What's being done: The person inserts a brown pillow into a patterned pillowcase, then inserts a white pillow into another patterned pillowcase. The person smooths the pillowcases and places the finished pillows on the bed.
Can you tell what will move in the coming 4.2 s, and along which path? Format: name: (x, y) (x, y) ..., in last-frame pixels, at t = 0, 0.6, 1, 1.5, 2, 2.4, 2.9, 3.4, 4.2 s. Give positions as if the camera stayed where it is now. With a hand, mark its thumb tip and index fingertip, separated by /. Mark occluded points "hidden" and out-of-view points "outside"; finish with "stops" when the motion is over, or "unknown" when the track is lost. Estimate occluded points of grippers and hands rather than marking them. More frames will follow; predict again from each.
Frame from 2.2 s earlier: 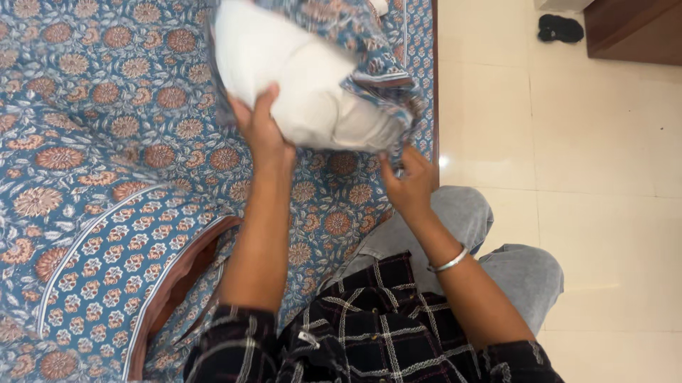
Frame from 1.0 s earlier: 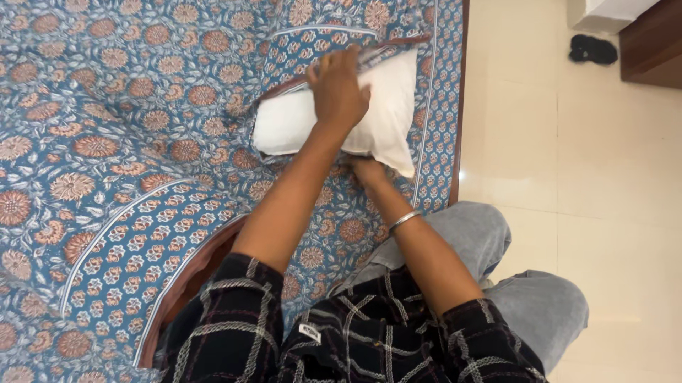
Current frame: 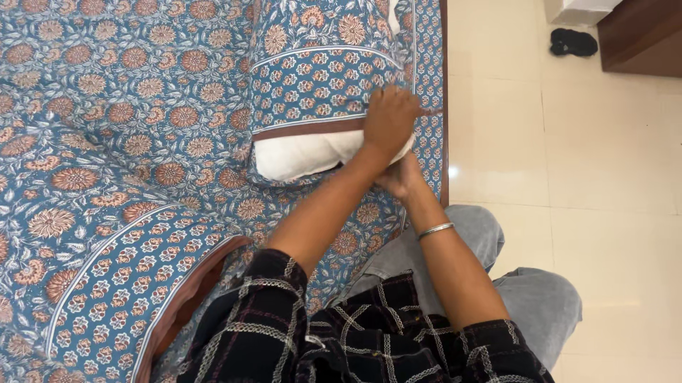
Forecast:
white pillow in blue floral pillowcase: (325, 69) (314, 69) (330, 71) (334, 100) (329, 126) (551, 114) (673, 123) (421, 257) outside
left hand: (415, 109)/(413, 106) (338, 177)/(356, 159) (269, 97)/(241, 93) (250, 132)/(257, 147) (326, 141)/(302, 119) (543, 222)/(564, 207) outside outside outside
right hand: (399, 141)/(379, 141) (378, 154)/(355, 148) (369, 135)/(368, 137) (408, 148)/(410, 129) (391, 195)/(395, 175) (573, 185)/(545, 157) (609, 189)/(570, 160) (523, 225)/(454, 203) outside

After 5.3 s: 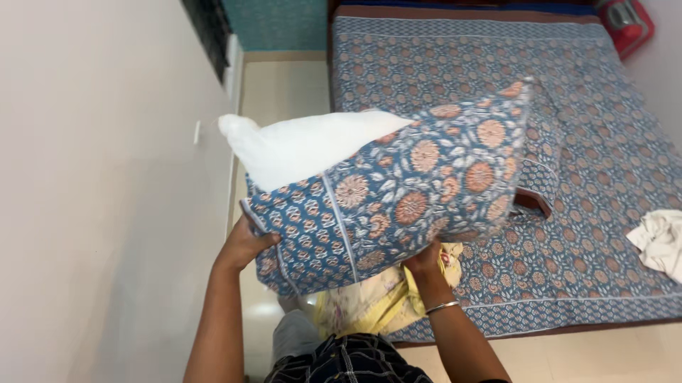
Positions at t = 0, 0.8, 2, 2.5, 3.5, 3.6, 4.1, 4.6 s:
white pillow in blue floral pillowcase: (384, 186) (341, 194) (282, 93) (324, 68) (421, 17) (432, 7) outside outside
left hand: (278, 234)/(273, 206) (261, 237)/(265, 214) (299, 156)/(301, 146) (314, 137)/(325, 129) (394, 98)/(400, 93) (409, 80)/(415, 74) (404, 82)/(396, 79) (379, 58)/(381, 57)
right hand: (433, 216)/(409, 203) (410, 234)/(393, 225) (359, 186)/(356, 191) (372, 159)/(372, 162) (429, 98)/(430, 96) (439, 82)/(443, 82) (418, 47)/(429, 50) (403, 62)/(400, 67)

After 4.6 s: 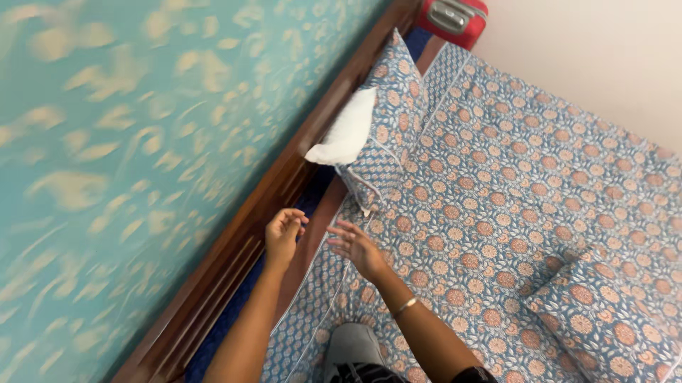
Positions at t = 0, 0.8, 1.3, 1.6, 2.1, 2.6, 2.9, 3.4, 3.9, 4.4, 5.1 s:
brown pillow in blue floral pillowcase: (607, 321) (607, 321) (607, 321) (607, 321) (607, 321) (607, 321) (607, 321) (607, 321) (447, 256) (451, 382) (447, 363)
left hand: (299, 220)/(302, 217) (243, 320)/(247, 322) (281, 289)/(287, 286) (339, 355)/(344, 353) outside outside outside (457, 370)/(462, 362) (449, 343)/(447, 338) outside outside/(429, 382)
right hand: (350, 234)/(338, 222) outside outside outside outside outside outside outside outside outside outside

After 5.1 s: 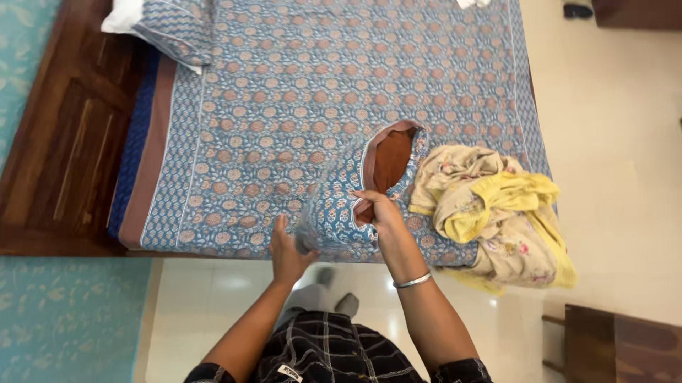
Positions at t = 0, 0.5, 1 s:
brown pillow in blue floral pillowcase: (357, 194) (211, 103) (217, 132)
left hand: (322, 252)/(284, 216) (281, 176)/(249, 166) (276, 187)/(265, 181)
right hand: (361, 190)/(358, 193) (317, 132)/(315, 132) (349, 123)/(336, 131)

